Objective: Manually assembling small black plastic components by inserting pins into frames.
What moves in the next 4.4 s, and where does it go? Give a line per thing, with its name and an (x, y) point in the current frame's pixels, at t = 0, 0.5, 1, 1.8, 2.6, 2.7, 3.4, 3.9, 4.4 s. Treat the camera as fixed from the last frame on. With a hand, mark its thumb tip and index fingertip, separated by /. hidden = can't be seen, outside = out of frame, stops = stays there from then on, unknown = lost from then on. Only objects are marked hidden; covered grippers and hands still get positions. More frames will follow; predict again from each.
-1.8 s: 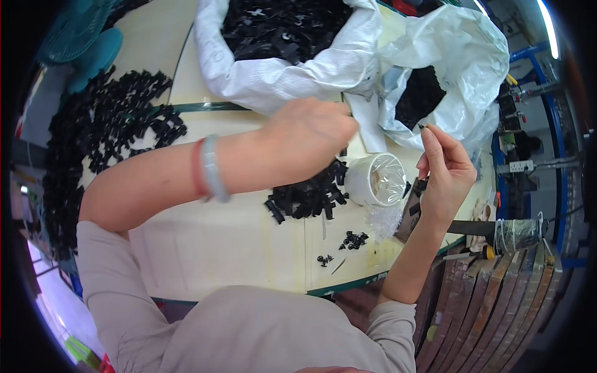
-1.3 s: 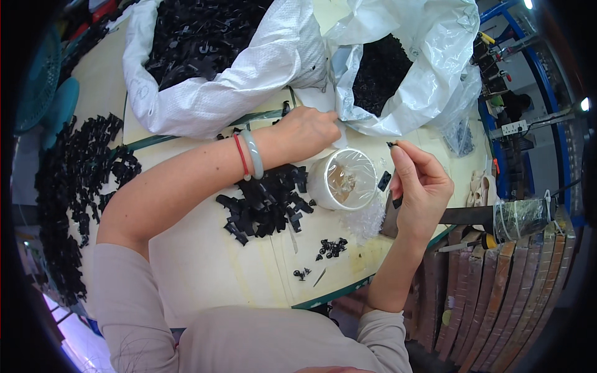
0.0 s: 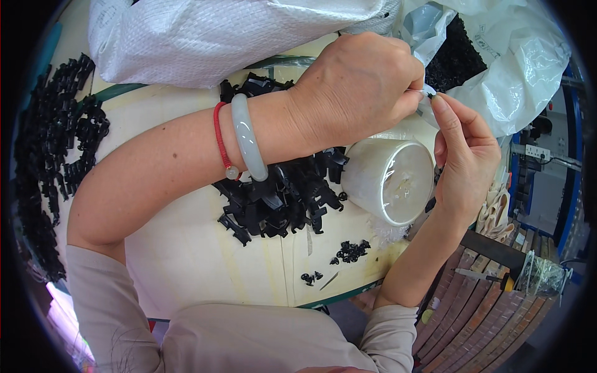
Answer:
black plastic frame: hidden hidden hidden (307, 258) (311, 261) (310, 262) (311, 263) (320, 256) (312, 269)
small black pin: (432, 96) (441, 98) (467, 168) (394, 236) (330, 256) (328, 256) (326, 254) (330, 252) (284, 256)
left hand: (412, 93)/(402, 84) (414, 97)/(406, 83) (374, 162)/(382, 147) (305, 270)/(328, 241) (300, 269)/(318, 249) (300, 269)/(319, 250) (302, 272)/(316, 251) (304, 264)/(316, 248) (294, 269)/(304, 276)
right hand: (438, 100)/(437, 98) (448, 104)/(446, 99) (482, 175)/(472, 161) (396, 251)/(405, 243) (334, 268)/(342, 261) (333, 267)/(338, 261) (330, 266)/(334, 265) (328, 268)/(345, 259) (321, 266)/(336, 263)

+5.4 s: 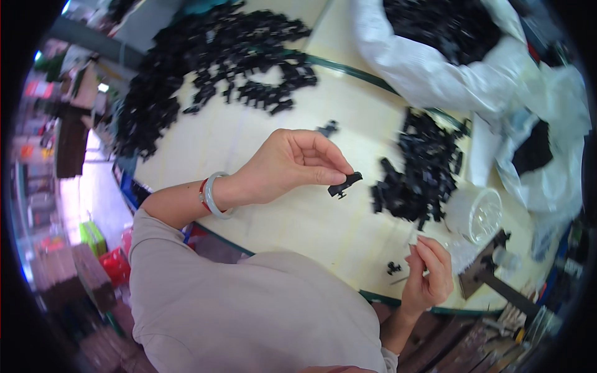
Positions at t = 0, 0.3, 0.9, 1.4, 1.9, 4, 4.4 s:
black plastic frame: (344, 184) (255, 140) (217, 114) (213, 110) stops
small black pin: (341, 195) (259, 149) (222, 121) (219, 120) hidden hidden hidden
left hand: (335, 182)/(340, 169) (251, 136)/(253, 126) (214, 108)/(217, 100) (199, 105)/(201, 96) (189, 122)/(194, 111) (395, 247)/(398, 252) (400, 244)/(401, 248)
right hand: (410, 249)/(418, 245) (412, 245)/(413, 238) (407, 239)/(408, 231) (409, 237)/(409, 228) (430, 263)/(424, 251) (393, 262)/(410, 253) (403, 265)/(417, 251)

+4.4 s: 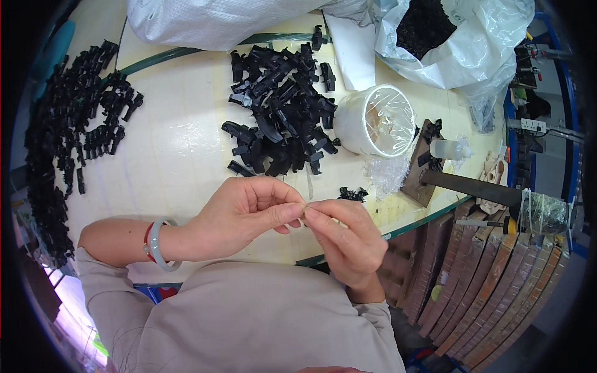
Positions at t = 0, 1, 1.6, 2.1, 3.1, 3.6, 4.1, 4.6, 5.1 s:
black plastic frame: (242, 170) (255, 179) (273, 189) (274, 204) (280, 180) (286, 187) (285, 196) (300, 186) (297, 191)
small black pin: (304, 213) (401, 139) (398, 137) (397, 138) (396, 138) (415, 143) (424, 145) (354, 187) (311, 217)
left hand: (295, 207)/(303, 209) (227, 180)/(241, 169) (239, 191)/(244, 181) (265, 216)/(282, 210) (277, 181)/(299, 163) (276, 193)/(299, 173) (275, 194)/(296, 179) (289, 200)/(311, 178) (290, 200)/(307, 169)
right hand: (320, 222)/(320, 205) (399, 148)/(406, 135) (397, 147)/(403, 134) (396, 147)/(402, 135) (396, 147)/(401, 136) (410, 152)/(416, 139) (415, 155)/(424, 141) (344, 197)/(356, 186) (305, 227)/(314, 214)

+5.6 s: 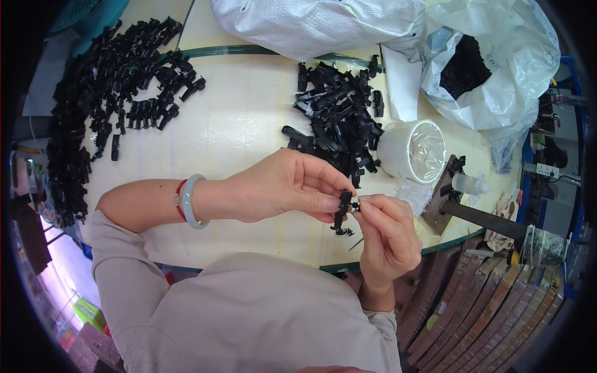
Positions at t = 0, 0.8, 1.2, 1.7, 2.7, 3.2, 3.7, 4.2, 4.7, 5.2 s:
black plastic frame: (342, 210) (341, 210) (269, 146) (244, 115) stops
small black pin: (355, 205) (351, 204) (278, 140) (252, 109) stops
small black pin: hidden hidden (338, 230) (355, 224) (337, 232) (427, 171) (426, 166) (426, 188) (431, 193) (432, 196)
left hand: (336, 201)/(352, 193) (335, 204)/(345, 195) (257, 139)/(265, 130) (240, 119)/(240, 104) (329, 235)/(326, 235) (316, 155)/(324, 147) (308, 141)/(317, 129) (290, 148)/(302, 124) (379, 202)/(437, 98) (401, 189)/(457, 101)
right hand: (352, 215)/(364, 203) (343, 214)/(356, 201) (345, 239)/(348, 228) (350, 228)/(361, 222) (337, 244)/(343, 230) (424, 181)/(434, 174) (425, 177)/(432, 169) (419, 196)/(433, 191) (421, 200)/(435, 196) (420, 201)/(435, 198)

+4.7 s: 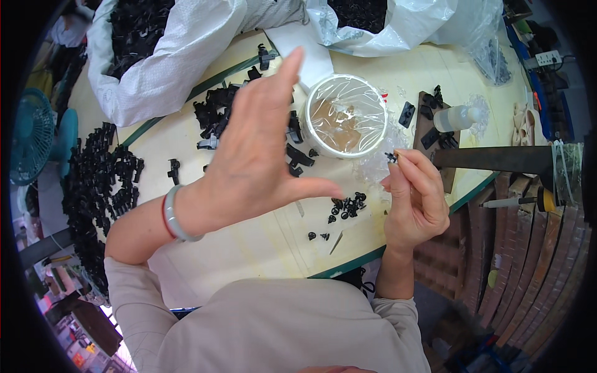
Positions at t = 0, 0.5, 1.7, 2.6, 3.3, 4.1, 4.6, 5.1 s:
black plastic frame: hidden hidden hidden hidden (222, 188) (274, 222) (283, 208) (280, 216)
small black pin: (392, 157) (397, 159) (396, 158) (397, 162) (402, 160) (278, 223) (302, 207) (296, 206)
left hand: (328, 196)/(297, 51) (355, 167)/(334, 33) (320, 146)/(376, 45) (246, 158)/(262, 79) (207, 182)/(198, 163) (279, 230)/(291, 213) (268, 212)/(281, 196) (270, 212)/(290, 197)
right hand: (387, 168)/(399, 157) (389, 170)/(403, 160) (391, 169)/(404, 158) (390, 171)/(403, 163) (404, 172)/(408, 160) (290, 229)/(287, 219) (310, 215)/(306, 207) (308, 210)/(302, 204)

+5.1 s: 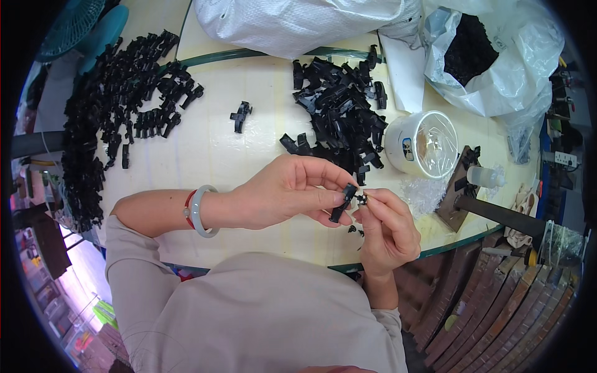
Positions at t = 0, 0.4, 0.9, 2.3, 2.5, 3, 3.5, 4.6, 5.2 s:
black plastic frame: (342, 202) (343, 202) (341, 206) (237, 105) stops
black plastic frame: hidden hidden hidden (290, 146) (290, 146) (292, 150) (288, 148) (316, 192) (326, 191)
small black pin: (361, 199) (359, 198) (354, 200) (245, 113) stops
small black pin: hidden hidden hidden (324, 236) (367, 208) (438, 151) (450, 159) (355, 201) (388, 192)
left hand: (339, 195)/(355, 188) (340, 194)/(354, 187) (332, 193)/(343, 184) (319, 234)/(320, 238) (316, 205)/(323, 195) (285, 163)/(293, 141) (287, 152)/(281, 142) (317, 202)/(331, 174) (321, 186)/(332, 185)
right hand: (364, 205)/(368, 198) (355, 206)/(366, 196) (357, 205)/(372, 193) (332, 246)/(333, 234) (411, 210)/(419, 202) (438, 162)/(444, 153) (444, 168)/(454, 159) (345, 211)/(359, 200) (374, 198)/(388, 191)

